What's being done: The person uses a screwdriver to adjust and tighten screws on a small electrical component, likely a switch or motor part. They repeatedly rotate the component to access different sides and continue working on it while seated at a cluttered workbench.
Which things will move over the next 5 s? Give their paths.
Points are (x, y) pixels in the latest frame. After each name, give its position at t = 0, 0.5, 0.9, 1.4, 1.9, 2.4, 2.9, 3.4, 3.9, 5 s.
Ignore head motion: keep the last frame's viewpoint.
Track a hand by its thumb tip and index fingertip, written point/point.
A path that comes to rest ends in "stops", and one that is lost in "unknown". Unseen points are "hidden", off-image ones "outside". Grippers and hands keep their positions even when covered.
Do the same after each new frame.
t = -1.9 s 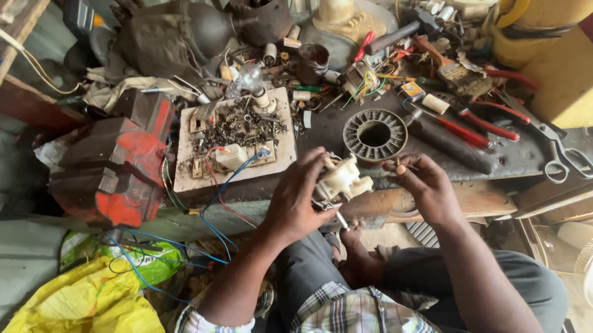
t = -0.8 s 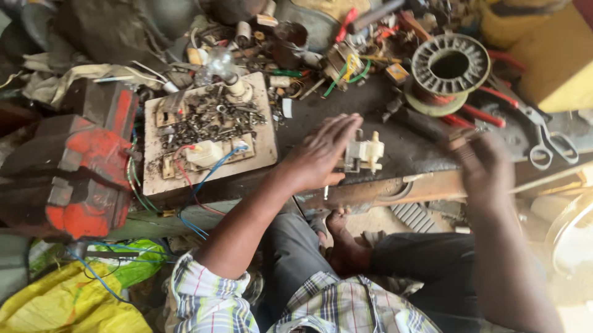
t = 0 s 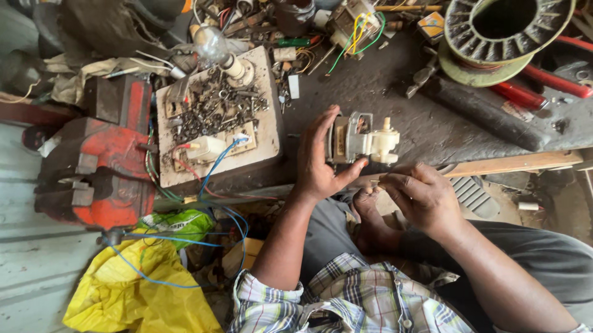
small electric motor with white plastic gearbox: (357, 141) (356, 145) (350, 141) (340, 142) (338, 145) (337, 142) (337, 140) (335, 141) (335, 142) (352, 143)
left hand: (363, 158)/(330, 113) (353, 160)/(338, 111) (353, 158)/(327, 108) (349, 159)/(321, 111) (348, 163)/(323, 114) (350, 164)/(311, 111) (348, 162)/(316, 111) (347, 164)/(319, 114) (346, 165)/(318, 114) (307, 121)/(314, 113)
right hand: (386, 188)/(384, 180) (388, 190)/(385, 181) (381, 143)/(381, 136) (362, 127)/(364, 121) (358, 131)/(359, 122) (371, 136)/(379, 120) (371, 127)/(377, 126) (364, 124)/(374, 123) (364, 131)/(371, 124) (384, 153)/(392, 137)

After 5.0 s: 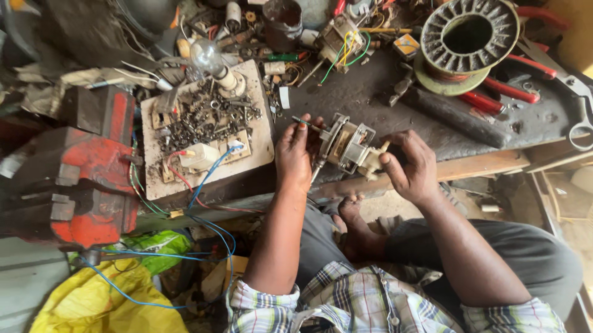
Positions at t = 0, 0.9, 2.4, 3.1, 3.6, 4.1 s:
screwdriver with red-orange handle: (476, 100) (476, 100) (476, 100) (465, 148) (394, 181) (391, 180)
left hand: (302, 125)/(309, 117) (303, 134)/(284, 121) (359, 144)/(337, 109) (369, 149)/(337, 109) (381, 166)/(334, 106) (377, 163)/(335, 108)
right hand: (381, 155)/(387, 140) (375, 169)/(382, 145) (465, 95)/(471, 80) (476, 179)/(485, 174) (413, 208)/(416, 194) (406, 205)/(408, 190)

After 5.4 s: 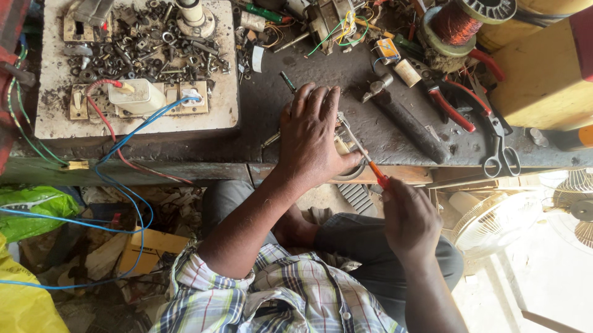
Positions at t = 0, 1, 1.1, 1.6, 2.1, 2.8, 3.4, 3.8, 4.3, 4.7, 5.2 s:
small electric motor with white plastic gearbox: (341, 139) (339, 137) (339, 138) (341, 140) (342, 141) (344, 141) (342, 132) (340, 129) (340, 127) stops
left hand: (358, 154)/(335, 86) (357, 157)/(334, 90) (357, 157)/(335, 91) (359, 160)/(337, 93) (359, 158)/(338, 93) (360, 158)/(337, 89) (363, 150)/(336, 80) (364, 149)/(336, 79) (360, 149)/(335, 78) (358, 148)/(334, 76) (358, 145)/(333, 74)
right hand: (387, 192)/(393, 179) (386, 191)/(394, 181) (389, 186)/(394, 177) (385, 188)/(392, 181) (386, 187)/(394, 180) (385, 186)/(393, 180) (382, 181)/(392, 173) (377, 182)/(388, 174) (378, 179)/(387, 172) (382, 175)/(386, 170) (376, 182)/(383, 176)

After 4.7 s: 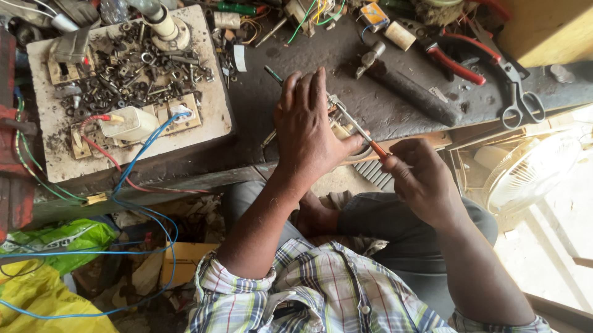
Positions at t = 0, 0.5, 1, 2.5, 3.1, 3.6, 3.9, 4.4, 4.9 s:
left hand: (359, 137)/(318, 69) (358, 134)/(317, 67) (357, 135)/(316, 67) (358, 133)/(315, 66) (360, 135)/(316, 66) (358, 134)/(315, 68) (357, 135)/(316, 65) (365, 124)/(321, 62) (361, 123)/(313, 67)
right hand: (389, 160)/(393, 155) (384, 169)/(391, 161) (388, 160)/(398, 146) (387, 166)/(394, 146) (389, 163)/(399, 156) (383, 155)/(393, 149) (379, 165)/(398, 154) (390, 159)/(394, 144) (380, 157)/(385, 145)

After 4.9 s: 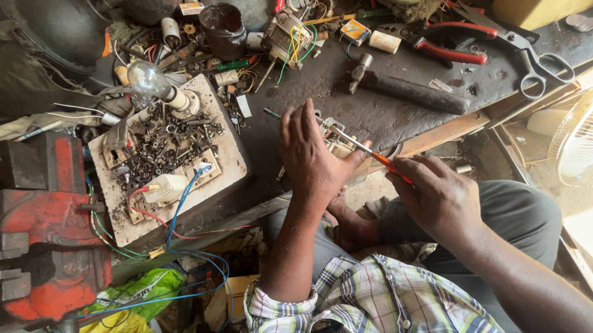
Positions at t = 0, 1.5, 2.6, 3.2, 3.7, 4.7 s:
small electric motor with white plastic gearbox: (332, 138) (328, 139) (333, 138) (349, 142) stops
screwdriver with red-orange handle: (377, 156) (375, 156) (381, 149) (398, 154) stops
left hand: (367, 144)/(306, 99) (367, 145)/(304, 100) (366, 147)/(309, 101) (378, 154)/(324, 96) stops
right hand: (390, 178)/(394, 165) (397, 178)/(398, 166) (403, 165)/(411, 154) (421, 176)/(426, 171) (424, 177)/(430, 170) (425, 175)/(432, 173)

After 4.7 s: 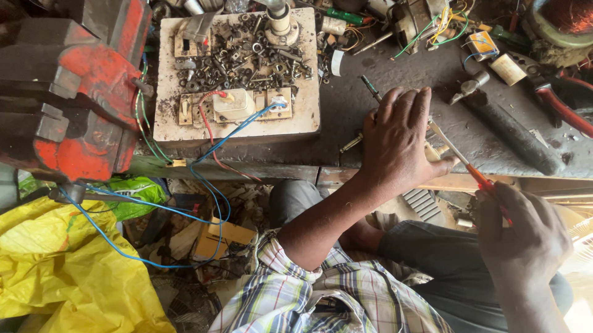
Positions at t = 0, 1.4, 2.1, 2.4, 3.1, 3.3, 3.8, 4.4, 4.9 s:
small electric motor with white plastic gearbox: (429, 142) (426, 146) (425, 144) (422, 143) (410, 141) (412, 142) (406, 136) (393, 139) (397, 135)
screwdriver with red-orange handle: (471, 169) (460, 175) (456, 176) (460, 175) (454, 171) (444, 173) (448, 167) (431, 168) (436, 164)
left hand: (452, 163)/(425, 86) (447, 166)/(423, 90) (445, 166)/(425, 90) (443, 165)/(424, 89) (436, 165)/(411, 88) (433, 163)/(413, 88) (430, 159)/(409, 84) (410, 159)/(399, 98) (418, 156)/(398, 92)
right hand: (489, 199)/(497, 199) (474, 193)/(471, 194) (472, 196)/(466, 205) (469, 197)/(484, 196) (466, 194)/(481, 189) (464, 189)/(453, 204) (457, 186)/(470, 181) (441, 189)/(457, 181) (445, 192)/(452, 179)

